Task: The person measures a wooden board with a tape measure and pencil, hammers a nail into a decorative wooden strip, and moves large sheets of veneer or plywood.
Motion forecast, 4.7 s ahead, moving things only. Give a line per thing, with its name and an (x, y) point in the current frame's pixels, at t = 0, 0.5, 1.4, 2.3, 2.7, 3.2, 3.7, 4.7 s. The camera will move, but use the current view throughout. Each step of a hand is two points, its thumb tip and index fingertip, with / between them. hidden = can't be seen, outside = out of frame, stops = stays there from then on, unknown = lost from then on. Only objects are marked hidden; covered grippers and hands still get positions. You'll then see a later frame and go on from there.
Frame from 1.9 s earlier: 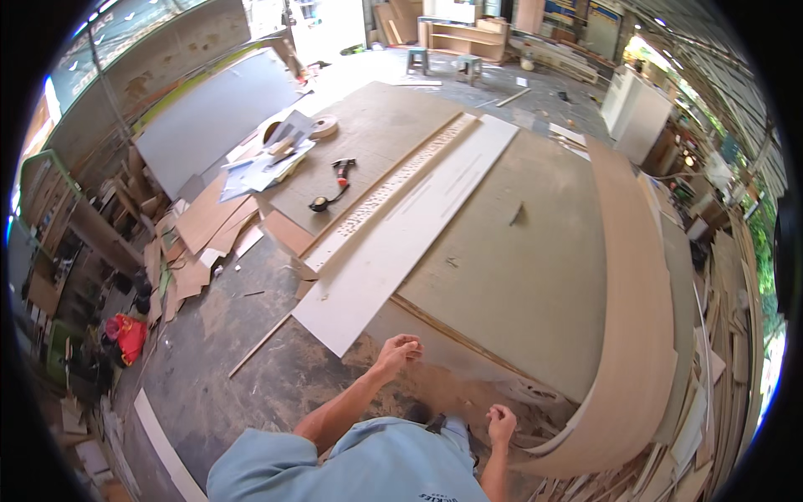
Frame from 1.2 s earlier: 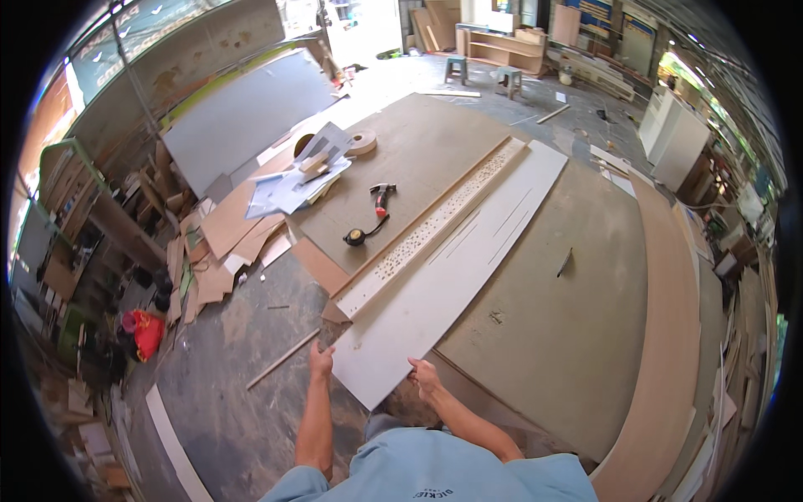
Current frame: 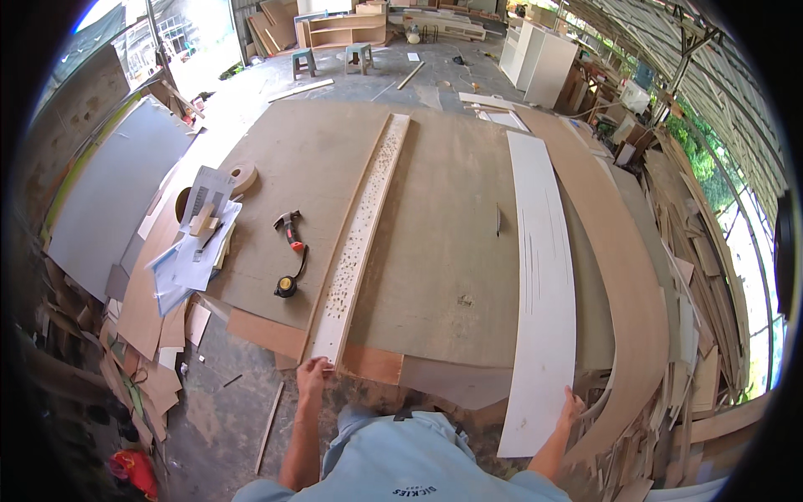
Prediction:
long white plywood sheet: (547, 276) (532, 266) stops
long speckled wooden strip with crosspiece: (358, 232) (352, 240) (360, 221) (355, 229) (345, 228) (335, 224) stops
claw hammer with red and black handle: (291, 230) (291, 230) (297, 244) (405, 365) (366, 349) (347, 312) (342, 307) (331, 304)
black and yellow tape measure: (286, 286) (286, 286) (288, 291) (253, 276) stops
left hand: (325, 360)/(328, 359) (307, 322)/(297, 311) (307, 306)/(297, 283) (358, 339)/(338, 306) (333, 330)/(324, 295) (311, 296)/(312, 296) (309, 290)/(315, 306) (303, 288)/(309, 300)
right hand: (566, 386)/(566, 396) (442, 321)/(449, 316) (305, 256)/(312, 255) (398, 371)/(405, 378) (356, 353)/(362, 362) (352, 307)/(345, 317) (346, 299)/(340, 306) (336, 299)/(328, 305)

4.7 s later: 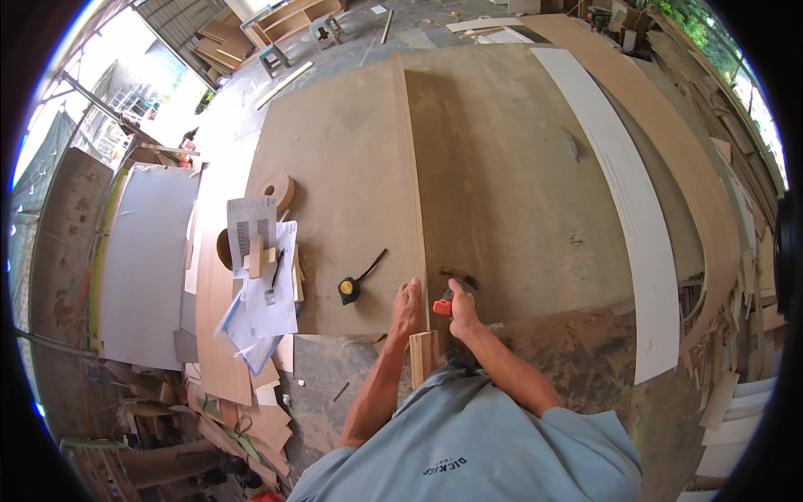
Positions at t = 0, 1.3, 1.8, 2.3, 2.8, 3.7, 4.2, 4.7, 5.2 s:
long speckled wooden strip with crosspiece: (414, 201) (405, 234) (404, 236) (411, 248) (409, 252) (403, 223) (445, 204) (448, 203) (432, 190)
claw hammer with red and black handle: (453, 289) (455, 259) (425, 256) (459, 245) (450, 205) (479, 249) (571, 280) (573, 290) (567, 279)
left hand: (413, 281)/(419, 289) (398, 386)/(398, 366) (395, 403)/(394, 384) (386, 428)/(387, 407) (382, 447)/(382, 427) (390, 396)/(385, 372) (468, 307)/(446, 276) (458, 301)/(446, 285) (369, 289)/(347, 271)
right hand: (451, 280)/(445, 289) (450, 252)/(442, 262) (422, 251)/(421, 262) (457, 236)/(449, 245) (450, 198)/(440, 209) (478, 245)/(476, 256) (571, 278)/(566, 288) (576, 291)/(567, 299) (566, 284)/(570, 295)

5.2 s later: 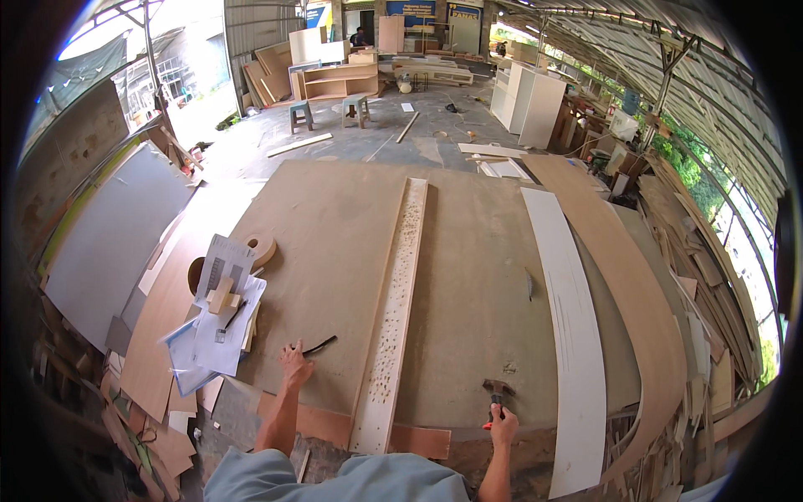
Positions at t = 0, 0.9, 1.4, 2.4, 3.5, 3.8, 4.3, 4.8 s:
long speckled wooden strip with crosspiece: (391, 305) (391, 305) (391, 305) (391, 305) (354, 276) (336, 272) (326, 267) (325, 265)
black and yellow tape measure: (294, 356) (432, 399) (541, 398) (586, 311) (577, 293) (563, 287) (552, 289) (549, 290)
left hand: (313, 364)/(298, 341) (431, 416)/(432, 391) (534, 409)/(523, 395) (417, 305)/(414, 301) (353, 367)/(324, 342) (330, 364)/(304, 337) (316, 361)/(291, 333) (316, 358)/(291, 331)
right hand: (494, 405)/(497, 415) (421, 411)/(429, 376) (518, 411)/(524, 393) (570, 327)/(569, 322) (572, 301)/(571, 300) (557, 297)/(555, 296) (545, 298)/(544, 298) (543, 299)/(542, 298)

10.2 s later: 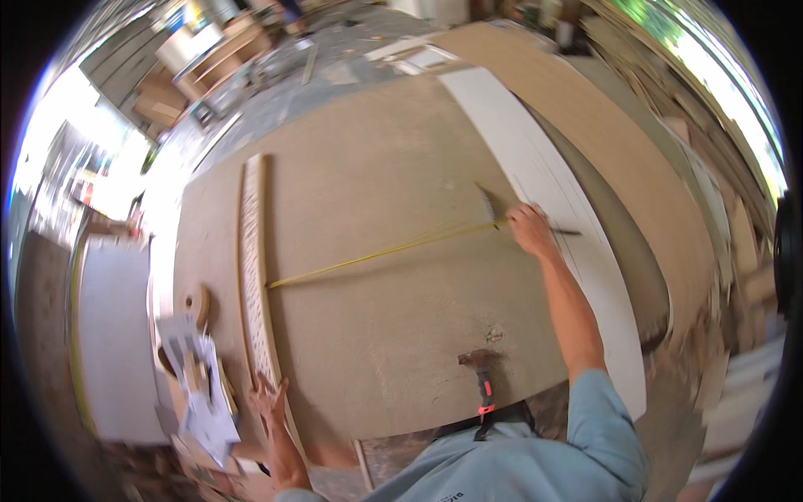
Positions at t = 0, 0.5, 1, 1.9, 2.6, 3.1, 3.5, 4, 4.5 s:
long speckled wooden strip with crosspiece: (255, 301) (260, 320) (272, 335) (265, 326) (274, 311) stops
claw hammer with red and black handle: (484, 379) (484, 379) (484, 379) (502, 363) (299, 413) (261, 418) (271, 418) (249, 317) (238, 309)
black and yellow tape measure: (517, 221) (517, 323) (287, 408) (245, 412) stops
left hand: (289, 385)/(258, 373) (296, 374)/(267, 365) (299, 371)/(271, 362) (292, 368)/(263, 354) unknown
right hand: (514, 222)/(512, 219) (512, 322)/(513, 312) (290, 407)/(282, 397) (498, 367)/(524, 357) (319, 420)/(331, 417) (282, 429)/(291, 420) (292, 427)/(302, 419) (268, 319)/(282, 317) (257, 310)/(269, 306)

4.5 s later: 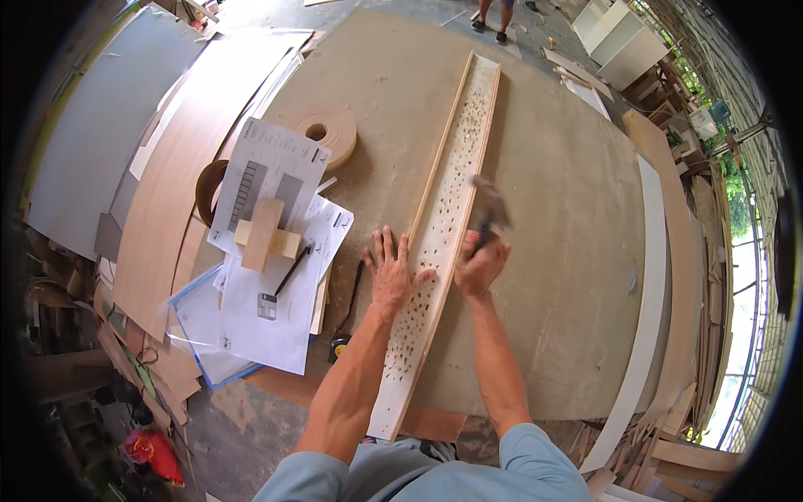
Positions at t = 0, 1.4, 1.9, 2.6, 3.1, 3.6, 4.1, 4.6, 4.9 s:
long white plywood sheet: (651, 314) (651, 314) (651, 314) (651, 314) (644, 346) (605, 315) (547, 295) (479, 261) (473, 248)
claw hammer with red and black handle: (484, 226) (484, 117) (384, 191) (392, 212) stops
left hand: (434, 273)/(401, 235) (434, 276)/(403, 239) (392, 264)/(376, 231) (381, 242)/(359, 227) (530, 413)/(529, 394) (541, 457)/(549, 441) (451, 473)/(458, 457) (393, 444)/(392, 431) (390, 429)/(389, 425)
right hand: (467, 231)/(477, 235) (481, 126)/(491, 139) (369, 210)/(386, 191) (572, 467)/(569, 473) (602, 464)/(603, 458) (595, 468)/(589, 451) (525, 421)/(521, 413) (472, 408)/(481, 398) (465, 397)/(487, 385)

